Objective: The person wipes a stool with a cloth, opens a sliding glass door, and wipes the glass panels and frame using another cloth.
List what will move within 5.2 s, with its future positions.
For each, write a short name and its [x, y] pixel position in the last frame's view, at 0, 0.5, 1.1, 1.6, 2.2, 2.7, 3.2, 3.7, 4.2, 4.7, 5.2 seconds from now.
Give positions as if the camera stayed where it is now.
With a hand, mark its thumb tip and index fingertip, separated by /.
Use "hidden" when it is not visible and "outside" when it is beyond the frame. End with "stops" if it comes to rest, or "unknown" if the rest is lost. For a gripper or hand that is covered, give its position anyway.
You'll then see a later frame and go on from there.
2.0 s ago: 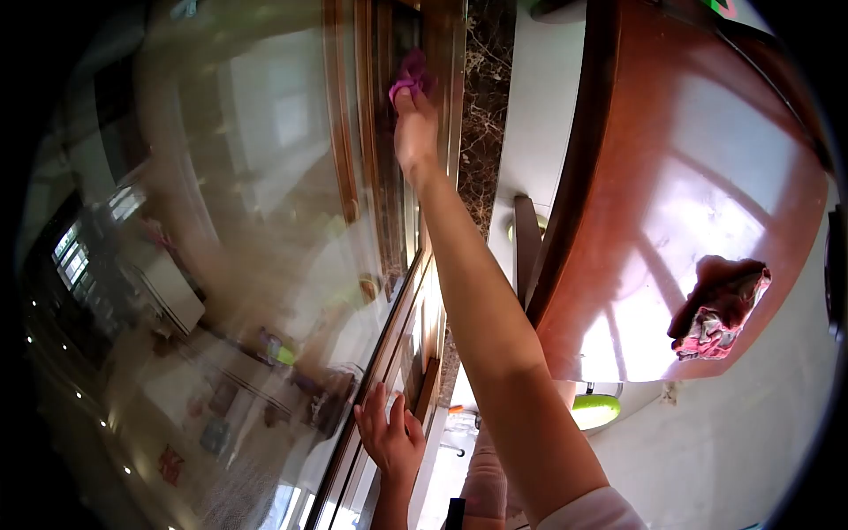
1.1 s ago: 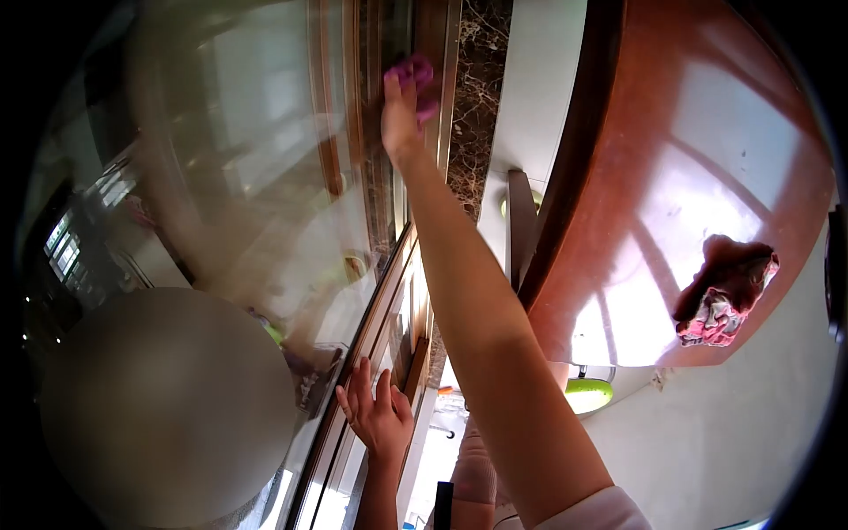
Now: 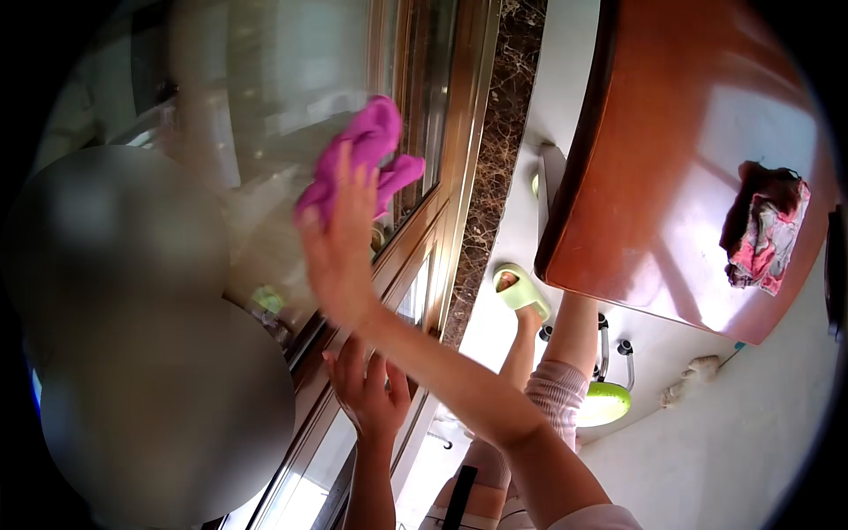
magenta cleaning cloth: [364, 156] [433, 191] [329, 228] [371, 310] [452, 140] [463, 63] [419, 257] [279, 493] hidden hidden hidden
left hand: [389, 360]/[383, 341] [378, 393]/[384, 380] [369, 416]/[372, 408] [360, 428]/[365, 424] [374, 364]/[385, 352] [387, 358]/[392, 342] [370, 435]/[375, 430] outside outside unknown
right hand: [308, 210]/[351, 150] [413, 181]/[428, 174] [295, 307]/[304, 246] [353, 336]/[372, 295] [451, 125]/[452, 127] [454, 64]/[454, 63] [406, 250]/[396, 253] [255, 497]/[254, 465] unknown

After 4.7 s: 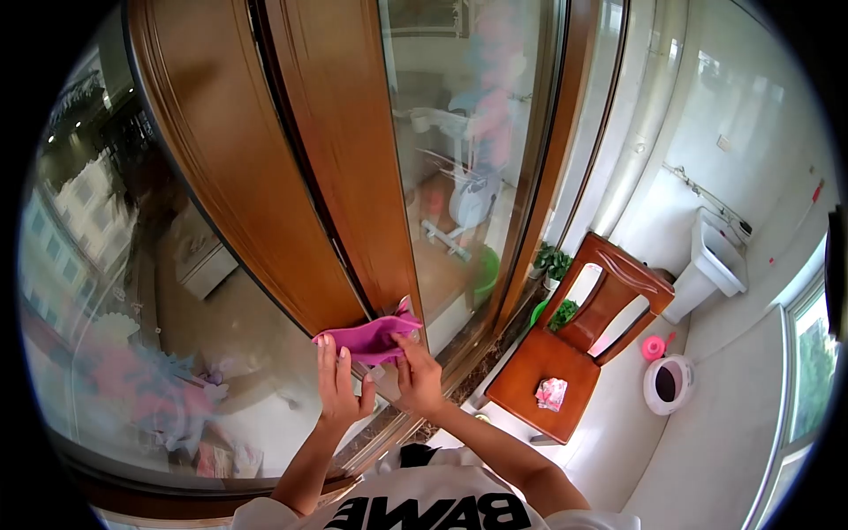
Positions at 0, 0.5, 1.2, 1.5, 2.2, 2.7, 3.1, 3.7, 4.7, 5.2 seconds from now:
magenta cleaning cloth: [368, 339] [405, 277] [409, 264] [456, 353] [676, 432] [712, 398] [724, 327] [700, 283] [679, 232] [631, 160]
left hand: [363, 375]/[345, 349] [382, 327]/[345, 300] [382, 335]/[351, 298] [454, 350]/[448, 316] [617, 408]/[619, 400] [712, 401]/[707, 400] [715, 308]/[712, 311] [690, 274]/[688, 275] [677, 236]/[675, 239] [650, 217]/[647, 219]
right hand: [399, 353]/[395, 334] [402, 303]/[398, 284] [388, 300]/[387, 281] [458, 362]/[455, 355] [687, 434]/[682, 425] [716, 400]/[708, 394] [733, 330]/[722, 330] [708, 286]/[704, 288] [684, 221]/[678, 227] [632, 156]/[628, 155]

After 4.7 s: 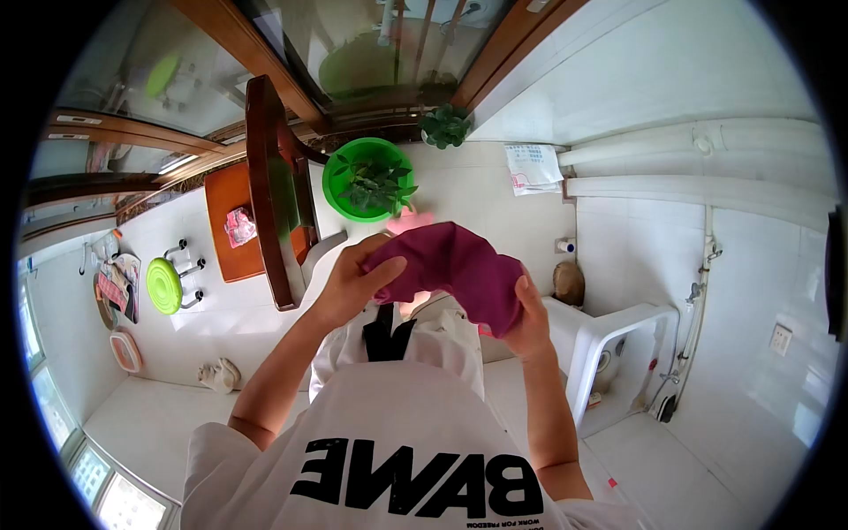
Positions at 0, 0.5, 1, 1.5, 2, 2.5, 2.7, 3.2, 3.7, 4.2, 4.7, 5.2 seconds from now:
magenta cleaning cloth: [448, 269] [554, 21] outside hidden hidden outside hidden hidden hidden hidden outside [376, 57]
left hand: [402, 265]/[404, 264] [380, 147]/[405, 151] [326, 79]/[341, 80] [273, 104]/[268, 94] [238, 103]/[224, 95] [225, 94]/[214, 82] [220, 65]/[216, 51] unknown
right hand: [508, 278]/[493, 263] [566, 13]/[565, 10] outside unknown

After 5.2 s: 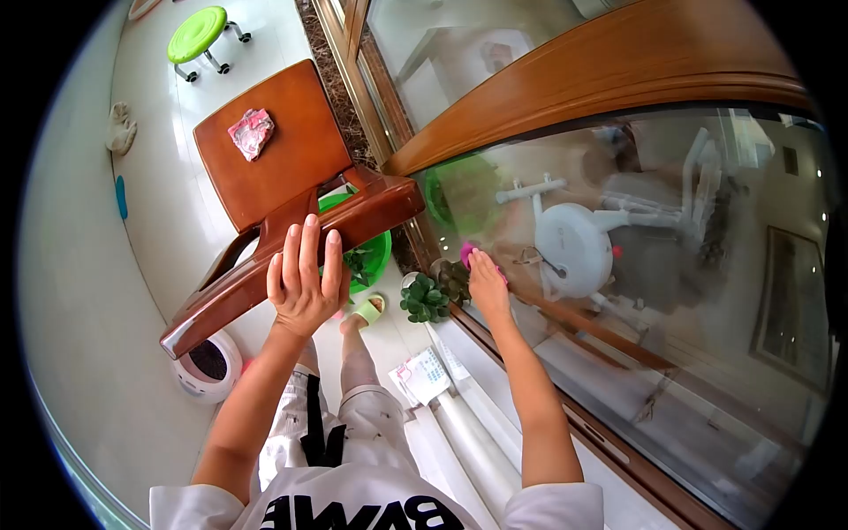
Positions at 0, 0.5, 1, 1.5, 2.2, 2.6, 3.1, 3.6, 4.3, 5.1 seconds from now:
magenta cleaning cloth: [477, 260] [435, 181] [445, 157] [478, 267] [546, 363] [454, 308] [456, 249] [425, 197] [399, 181] [395, 157]
left hand: [328, 257]/[331, 229] [341, 241]/[326, 230] [336, 260]/[323, 249] [364, 356]/[368, 342] [379, 368]/[383, 358] [377, 365]/[380, 356] [390, 349]/[393, 342] [384, 335]/[386, 330] [388, 320]/[389, 315] [393, 307]/[393, 303]
right hand: [478, 269]/[474, 247] [442, 205]/[440, 186] [442, 188]/[444, 170] [479, 289]/[474, 274] [535, 368]/[537, 357] [462, 318]/[457, 306] [463, 271]/[457, 258] [431, 213]/[423, 204] [405, 193]/[405, 188] [400, 171]/[397, 159]

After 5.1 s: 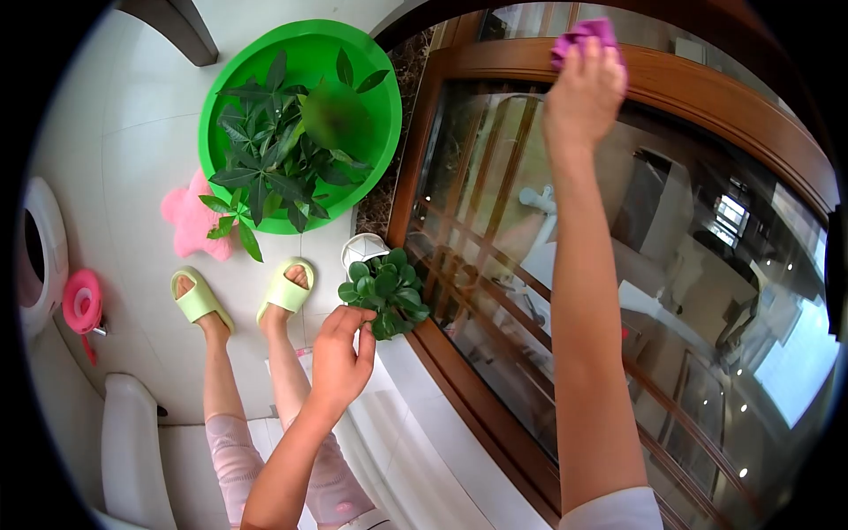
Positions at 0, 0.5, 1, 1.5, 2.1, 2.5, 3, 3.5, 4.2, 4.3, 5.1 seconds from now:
magenta cleaning cloth: [586, 45] [507, 115] [430, 87] [453, 43] [439, 145] [412, 215] [518, 160] [710, 208] [562, 104] [492, 134] [434, 228]
left hand: [365, 330]/[369, 319] [347, 313]/[351, 304] [350, 299]/[353, 291] [350, 292]/[353, 286] [368, 250]/[372, 243] [354, 272]/[358, 266] [357, 305]/[363, 298] [357, 323]/[363, 315] [360, 328]/[366, 320] [357, 328]/[361, 319] [338, 342]/[343, 334]
right hand: [571, 69]/[579, 50] [498, 147]/[502, 127] [428, 115]/[430, 96] [452, 58]/[456, 42] [437, 170]/[442, 160] [417, 226]/[419, 213] [511, 203]/[515, 176] [651, 243]/[669, 206] [548, 148]/[553, 119] [493, 171]/[496, 148] [433, 255]/[438, 234]

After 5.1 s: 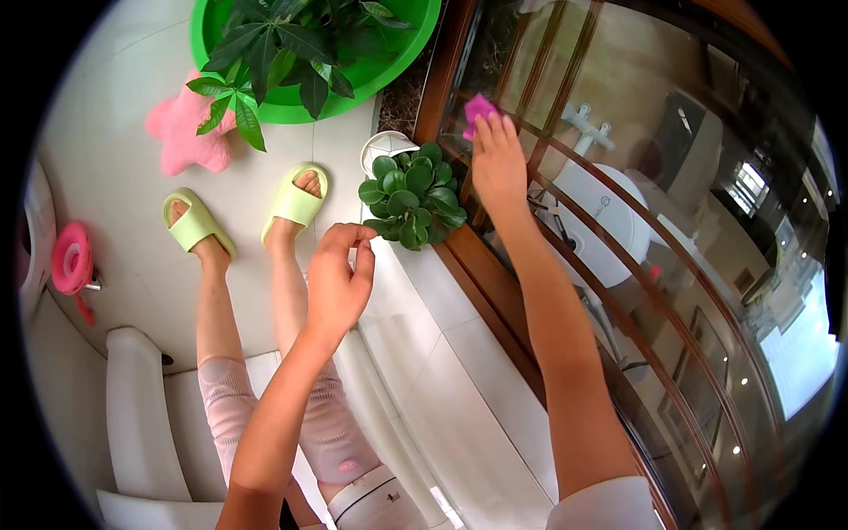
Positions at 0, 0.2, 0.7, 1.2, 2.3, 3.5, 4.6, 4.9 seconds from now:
magenta cleaning cloth: [480, 117] [472, 214] [530, 239] [342, 280] [331, 233] [475, 201] [484, 25] [414, 136]
small round-leaved plant in white pot: [409, 189] [409, 189] [409, 189] [414, 191] [380, 192] [310, 178] stops
left hand: [363, 247]/[369, 236] [338, 251]/[344, 241] [337, 233]/[343, 229] [396, 151]/[393, 142] [349, 166]/[350, 151] [321, 218]/[337, 202] [328, 216]/[341, 210] [325, 216]/[336, 210]
right hand: [479, 147]/[484, 125] [470, 241]/[472, 227] [512, 287]/[516, 259] [353, 302]/[349, 281] [349, 211]/[344, 207] [461, 227]/[469, 208] [470, 61]/[466, 37] [412, 163]/[412, 158]

